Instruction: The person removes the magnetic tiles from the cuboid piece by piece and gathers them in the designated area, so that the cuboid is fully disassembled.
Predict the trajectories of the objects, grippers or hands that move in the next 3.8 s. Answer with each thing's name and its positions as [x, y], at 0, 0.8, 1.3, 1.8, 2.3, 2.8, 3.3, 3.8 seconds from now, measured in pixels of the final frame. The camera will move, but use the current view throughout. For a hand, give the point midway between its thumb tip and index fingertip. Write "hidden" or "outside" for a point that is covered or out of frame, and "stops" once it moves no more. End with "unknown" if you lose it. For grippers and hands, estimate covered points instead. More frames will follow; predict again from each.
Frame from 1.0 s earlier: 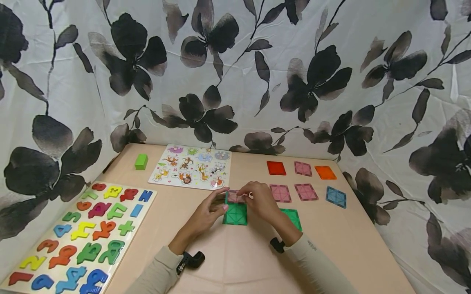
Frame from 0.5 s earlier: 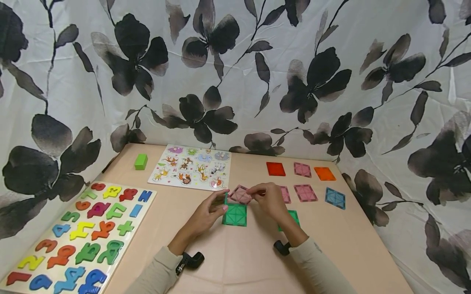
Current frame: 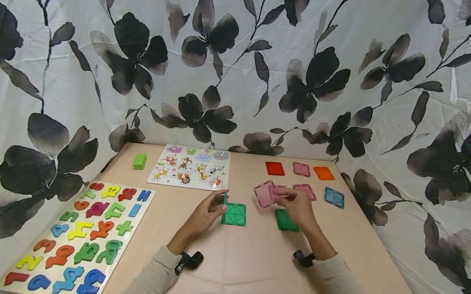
pink square magnetic tile: [266, 194] [313, 218] stops
green square magnetic tile: [234, 215] [234, 215] [234, 215] [234, 215] [235, 215] [235, 215] [248, 211] [292, 212]
green square magnetic tile: [224, 203] [224, 203] [225, 204] [223, 204] [215, 209] [213, 213] [219, 211] [241, 208]
left hand: [226, 199] [226, 199] [226, 199] [224, 199] [211, 202] [208, 215] [215, 213] [236, 211]
right hand: [275, 197] [324, 221] [309, 218] [250, 217] [234, 218] [234, 220] [249, 216] [290, 216]

